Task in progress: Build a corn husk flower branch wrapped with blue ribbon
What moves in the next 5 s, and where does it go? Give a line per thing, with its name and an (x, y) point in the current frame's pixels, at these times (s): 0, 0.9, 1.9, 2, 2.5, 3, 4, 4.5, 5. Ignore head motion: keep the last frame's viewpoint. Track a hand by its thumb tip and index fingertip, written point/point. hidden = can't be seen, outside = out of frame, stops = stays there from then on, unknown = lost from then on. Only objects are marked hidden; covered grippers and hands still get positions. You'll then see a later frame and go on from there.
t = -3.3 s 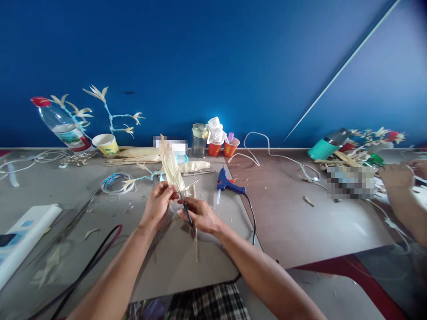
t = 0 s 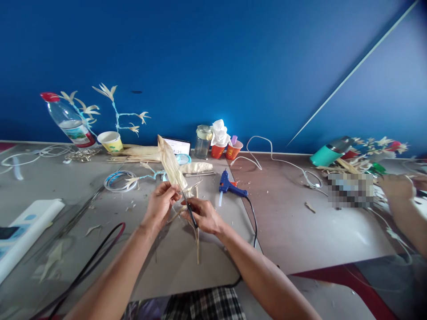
black-handled scissors: (188, 205) (188, 206) (188, 205) (188, 205) (189, 206) (188, 206) (187, 203) (189, 207) (197, 203)
right hand: (182, 213)/(180, 207) (182, 212)/(181, 208) (182, 211)/(181, 209) (182, 211)/(181, 210) (182, 210)/(182, 211) (182, 212)/(183, 212) (186, 212)/(184, 210) (185, 217)/(183, 213) (199, 206)/(189, 207)

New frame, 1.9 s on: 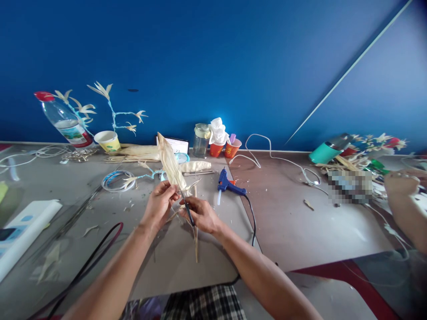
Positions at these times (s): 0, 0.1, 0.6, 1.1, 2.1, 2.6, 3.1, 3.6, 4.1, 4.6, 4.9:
black-handled scissors: (186, 204) (186, 205) (187, 205) (186, 205) (185, 202) (187, 206) (195, 202) (191, 202) (190, 200) stops
large dried corn husk: (169, 162) (169, 162) (169, 162) (169, 162) (162, 157) (167, 158) (169, 159) (172, 159) (181, 154) stops
left hand: (180, 185)/(175, 186) (180, 185)/(175, 186) (179, 185)/(176, 187) (179, 185)/(175, 187) (179, 184)/(174, 187) (171, 183)/(168, 184) (171, 184)/(171, 188) (174, 183)/(174, 185) (182, 187)/(180, 189) stops
right hand: (180, 210)/(179, 208) (180, 210)/(179, 209) (180, 210)/(180, 210) (180, 212)/(181, 211) (184, 211)/(182, 209) (183, 216)/(181, 212) (196, 205)/(187, 206) (191, 206)/(184, 209) (184, 205)/(182, 203) (181, 206)/(177, 200) (180, 206)/(176, 201)

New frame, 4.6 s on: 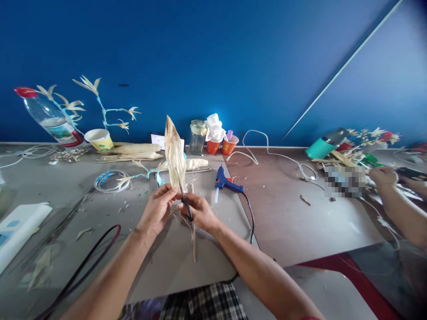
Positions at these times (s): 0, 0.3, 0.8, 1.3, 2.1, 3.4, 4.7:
black-handled scissors: (185, 202) (183, 200) (184, 200) (184, 200) (187, 200) (192, 192) (183, 207)
large dried corn husk: (175, 155) (174, 156) (173, 157) (176, 157) (184, 157) (196, 166) (188, 199)
left hand: (179, 189)/(175, 191) (180, 188)/(175, 191) (180, 188)/(174, 191) (177, 188)/(175, 188) (176, 188)/(175, 190) (172, 185)/(169, 190) (152, 175)/(149, 182)
right hand: (176, 206)/(172, 200) (176, 206)/(172, 201) (175, 207)/(172, 201) (176, 206)/(176, 202) (180, 202)/(174, 198) (185, 198)/(185, 196) (177, 219)/(179, 214)

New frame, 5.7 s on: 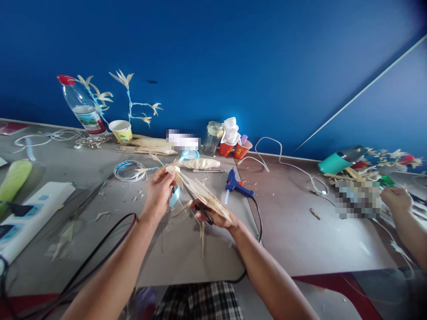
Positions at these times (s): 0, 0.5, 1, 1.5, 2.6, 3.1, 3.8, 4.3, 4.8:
black-handled scissors: (195, 204) (197, 204) (197, 202) (196, 202) (197, 200) (198, 198) (217, 184) (221, 181) (225, 181)
large dried corn husk: (202, 193) (205, 195) (209, 195) (209, 195) (220, 197) stops
small corn husk petal: hidden hidden hidden hidden (185, 183) (186, 184) (191, 181) (197, 186) (199, 186)
left hand: (179, 171)/(176, 168) (180, 171)/(181, 167) (184, 174)/(184, 167) (184, 176)/(182, 167) (188, 177)/(187, 170) (189, 178)/(187, 173) (190, 178)/(186, 179) (199, 187)/(194, 182) (205, 198)/(201, 199)
right hand: (195, 213)/(193, 205) (192, 211)/(190, 207) (190, 209)/(190, 207) (189, 210)/(189, 207) (191, 208)/(191, 204) (192, 205)/(193, 203) (206, 190)/(211, 180) (211, 187)/(215, 179) (215, 184)/(220, 175)

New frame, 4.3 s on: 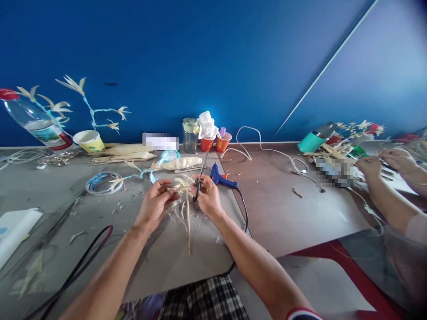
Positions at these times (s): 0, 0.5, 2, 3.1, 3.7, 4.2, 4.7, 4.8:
black-handled scissors: (199, 180) (202, 179) (177, 202) stops
small corn husk petal: (175, 189) (178, 189) (158, 180) (156, 177) (156, 176) (161, 178) stops
left hand: (176, 189)/(172, 185) (185, 200)/(182, 201) (167, 184)/(163, 186) (162, 183)/(163, 189) (161, 183)/(162, 190) (166, 186)/(167, 192) (168, 187)/(167, 195) (168, 187)/(167, 195)
right hand: (189, 188)/(194, 178) (193, 184)/(198, 174) (173, 213)/(172, 208) (175, 211)/(175, 212) (176, 211)/(175, 212) (174, 211)/(172, 206) stops

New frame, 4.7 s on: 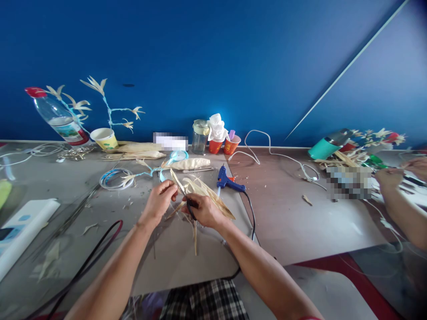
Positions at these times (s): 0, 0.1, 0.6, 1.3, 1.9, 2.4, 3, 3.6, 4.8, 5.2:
black-handled scissors: (187, 200) (187, 200) (188, 199) (188, 198) (189, 198) (194, 192) (200, 185) stops
small corn husk petal: (174, 179) (174, 179) (174, 179) (175, 178) (176, 179) (170, 180) (174, 177) (183, 181) hidden hidden
left hand: (178, 186)/(177, 194) (178, 186)/(177, 194) (176, 186)/(176, 194) (176, 188)/(172, 196) (178, 189)/(174, 196) (175, 184)/(172, 186) (177, 183)/(173, 181) (182, 186)/(181, 186) (169, 183)/(170, 185) (180, 187)/(181, 187)

